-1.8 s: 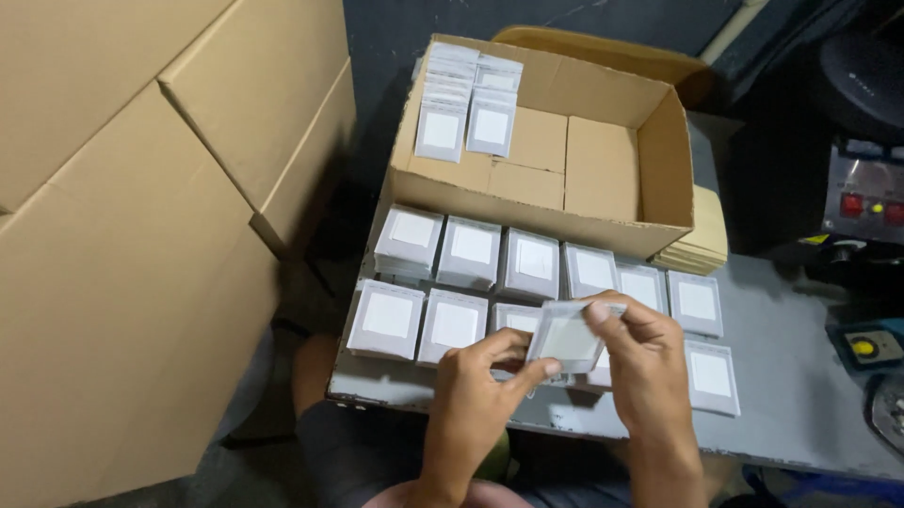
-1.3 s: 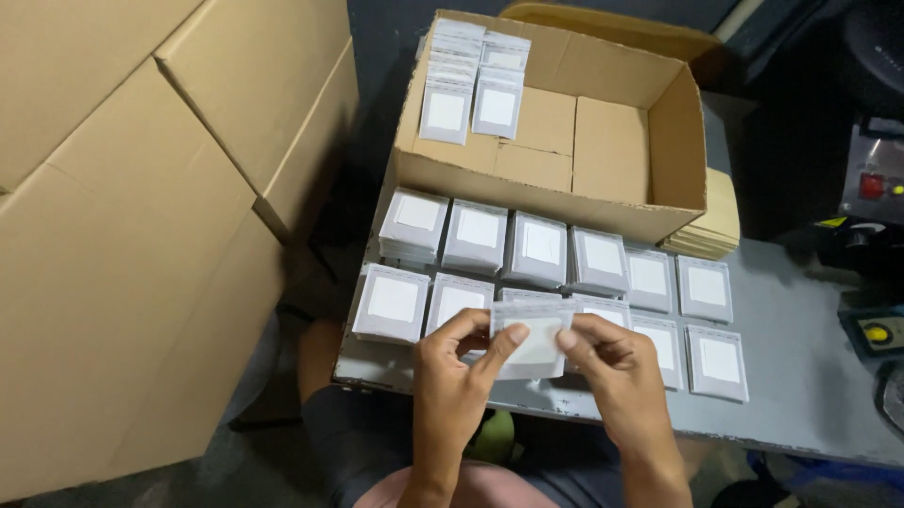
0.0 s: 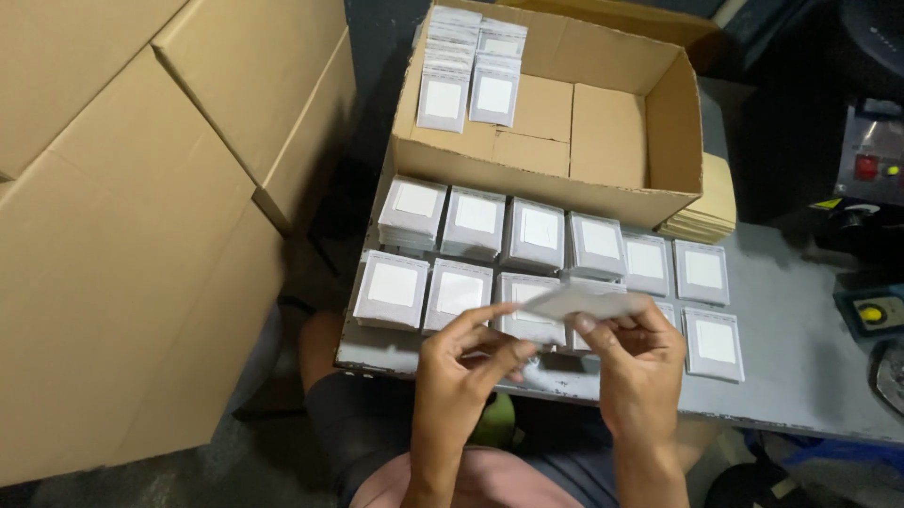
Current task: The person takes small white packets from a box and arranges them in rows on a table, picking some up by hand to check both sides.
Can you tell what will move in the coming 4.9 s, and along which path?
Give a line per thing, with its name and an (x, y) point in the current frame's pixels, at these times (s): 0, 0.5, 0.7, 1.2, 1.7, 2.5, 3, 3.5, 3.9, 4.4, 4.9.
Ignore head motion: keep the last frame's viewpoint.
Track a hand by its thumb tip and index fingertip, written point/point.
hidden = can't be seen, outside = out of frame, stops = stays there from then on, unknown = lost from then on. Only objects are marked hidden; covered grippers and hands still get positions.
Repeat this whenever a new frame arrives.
small white packet: (582, 302) (555, 360) (529, 348) (527, 324) (525, 329) (558, 335) (706, 294) (762, 263) (741, 261) (734, 264) (726, 265)
left hand: (534, 348)/(519, 306) (547, 366)/(512, 286) (512, 335)/(464, 276) (509, 336)/(444, 265) (504, 326)/(455, 267) (547, 362)/(526, 347) (554, 349)/(550, 347) (640, 334)/(630, 322) (714, 283)/(700, 272) (679, 274)/(676, 281) (667, 269)/(668, 277)
right hand: (578, 319)/(593, 310) (573, 340)/(586, 286) (558, 350)/(578, 291) (558, 346)/(571, 294) (557, 348)/(572, 285) (574, 343)/(597, 315) (717, 314)/(762, 297) (781, 271)/(782, 263) (762, 273)/(767, 254) (756, 274)/(769, 255) (749, 272)/(767, 257)

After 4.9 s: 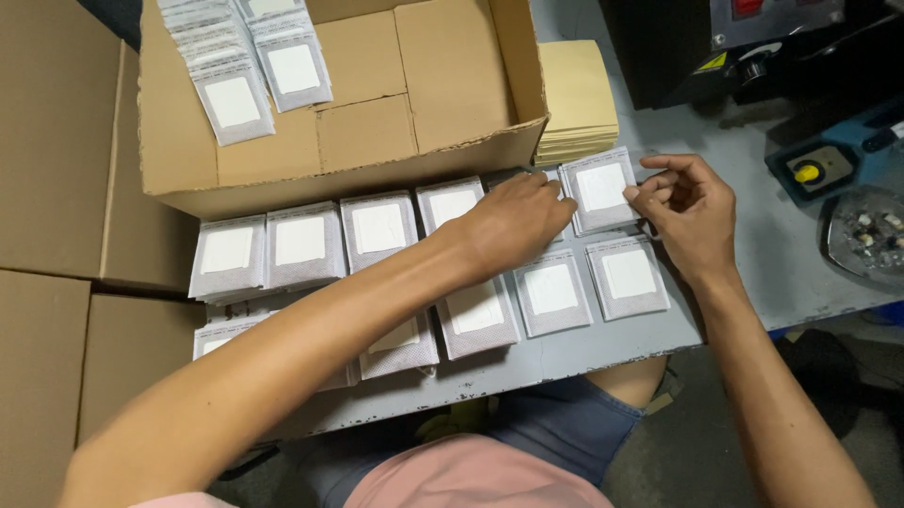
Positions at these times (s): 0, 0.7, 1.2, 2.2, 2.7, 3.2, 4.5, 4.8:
small white packet: (602, 190) (600, 191) (598, 192) (598, 193) (598, 193) (599, 193) (564, 222) (564, 222)
left hand: (541, 216)/(546, 223) (548, 227)/(559, 214) (542, 226)/(562, 218) (546, 232)/(559, 216) (546, 236)/(561, 213) (548, 237)/(562, 214) (237, 129)/(222, 123) (215, 116)/(244, 112)
right hand: (628, 191)/(644, 165) (623, 194)/(638, 169) (622, 195)/(639, 166) (627, 193)/(629, 175) (627, 192)/(628, 172) (628, 192)/(630, 174) (670, 158)/(668, 157) (474, 50)/(481, 60)

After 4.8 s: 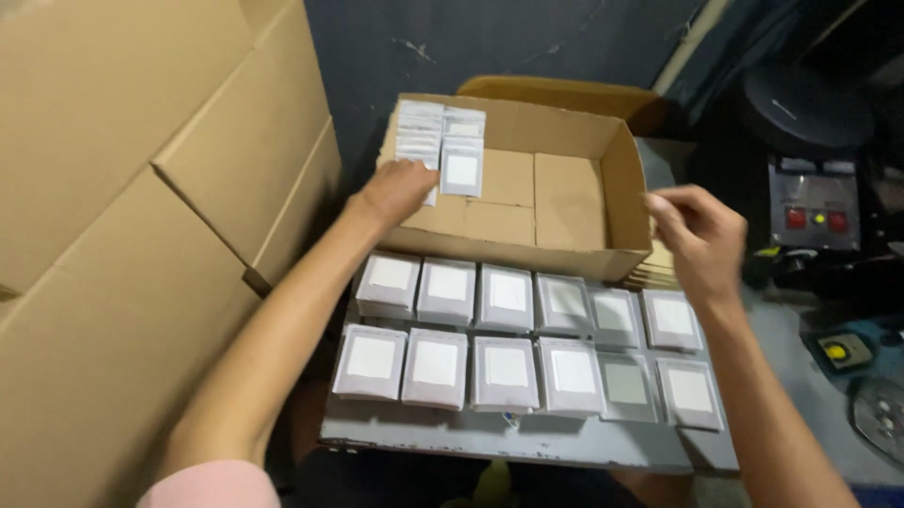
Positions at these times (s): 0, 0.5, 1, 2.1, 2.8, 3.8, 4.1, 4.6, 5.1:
small white packet: (462, 171) (457, 171) (479, 169) (548, 376) (487, 375) (492, 421) (513, 399) (553, 415) (633, 379)
left hand: (413, 185)/(429, 188) (423, 198)/(428, 185) (423, 190)/(426, 178) (531, 380)/(519, 357) (482, 417)/(467, 386) (460, 395)/(466, 402) (507, 427)/(491, 419) (525, 437)/(515, 418) (530, 436)/(525, 419)
right hand: (648, 199)/(648, 205) (466, 181)/(487, 187) (487, 178)/(497, 173) (563, 395)/(584, 397) (518, 402)/(525, 389) (504, 429)/(516, 412) (524, 427)/(531, 396) (578, 421)/(571, 419) (644, 406)/(663, 379)

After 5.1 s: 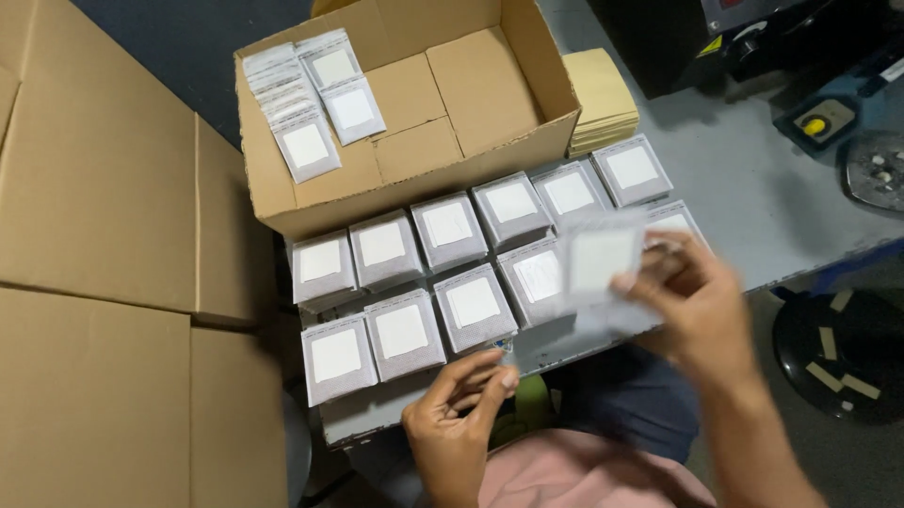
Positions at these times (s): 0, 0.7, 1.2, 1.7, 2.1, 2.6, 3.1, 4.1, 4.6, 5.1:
small white packet: (603, 258) (636, 165) (630, 166) stops
left hand: (509, 371)/(498, 355) (506, 372)/(499, 351) (502, 367)/(497, 349) (497, 369)/(494, 351) (495, 372)/(492, 353) (488, 372)/(486, 354) (494, 389)/(487, 367) (325, 192)/(323, 171) (332, 178)/(323, 164) (326, 171)/(320, 153)
right hand: (620, 284)/(634, 245) (654, 168)/(666, 143) (644, 172)/(663, 148) (642, 166)/(659, 148) (606, 195)/(646, 142) (606, 196)/(641, 139) (602, 183)/(651, 132) (434, 122)/(426, 92) (354, 123)/(376, 104) (372, 115)/(381, 99)

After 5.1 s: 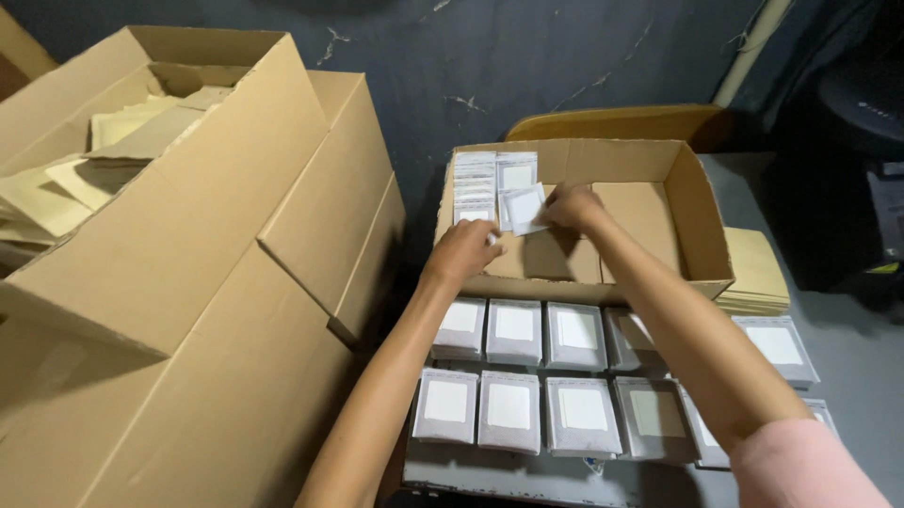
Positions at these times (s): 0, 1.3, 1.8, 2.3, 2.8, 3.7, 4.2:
small white packet: (524, 209) (606, 393) (582, 406) (555, 439) (582, 469) (591, 454) (598, 462)
left hand: (500, 253)/(498, 238) (599, 419)/(580, 414) (571, 445)/(555, 431) (516, 442)/(517, 392) (574, 478)/(540, 411) (555, 466)/(511, 416) (584, 487)/(559, 441)
right hand: (538, 220)/(547, 210) (612, 370)/(611, 372) (607, 414)/(596, 407) (575, 443)/(566, 437) (583, 440)/(593, 395) (596, 460)/(607, 404) (586, 471)/(594, 420)

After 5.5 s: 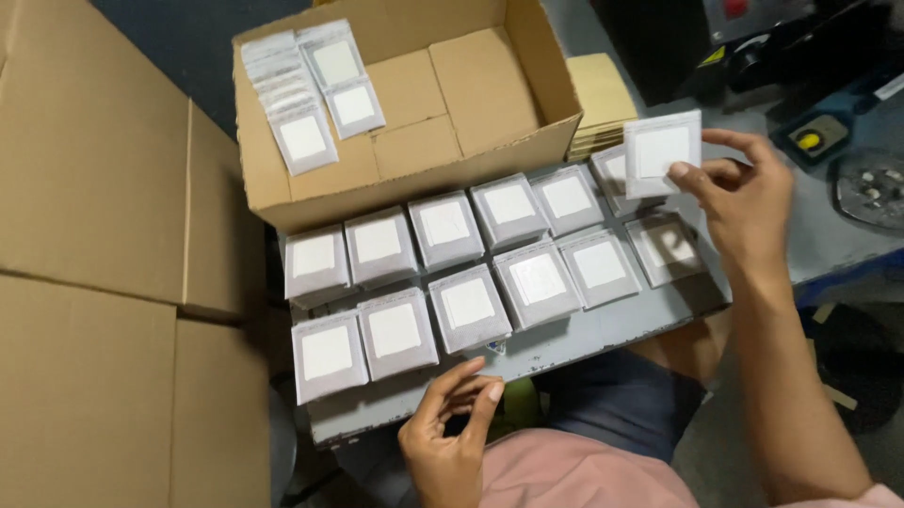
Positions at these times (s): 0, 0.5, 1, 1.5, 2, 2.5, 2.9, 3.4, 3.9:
small white packet: (662, 152) (634, 165) (624, 169) (613, 174) (581, 175) stops
small white packet: (355, 106) (355, 106) (355, 106) (355, 106) (355, 106) (355, 106) (355, 106) (343, 108) (339, 94)
left hand: (492, 384)/(480, 363) (489, 387)/(475, 364) (486, 389)/(476, 366) (479, 392)/(472, 368) (454, 399)/(448, 373) (266, 200)/(274, 176) (319, 150)/(315, 137) (289, 135)/(304, 134) (270, 143)/(269, 131)
right hand: (672, 168)/(702, 139) (645, 174)/(665, 143) (643, 178)/(658, 153) (641, 179)/(656, 158) (647, 157)/(660, 144) (502, 118)/(503, 92) (407, 137)/(402, 128) (342, 126)/(365, 91) (348, 108)/(364, 93)

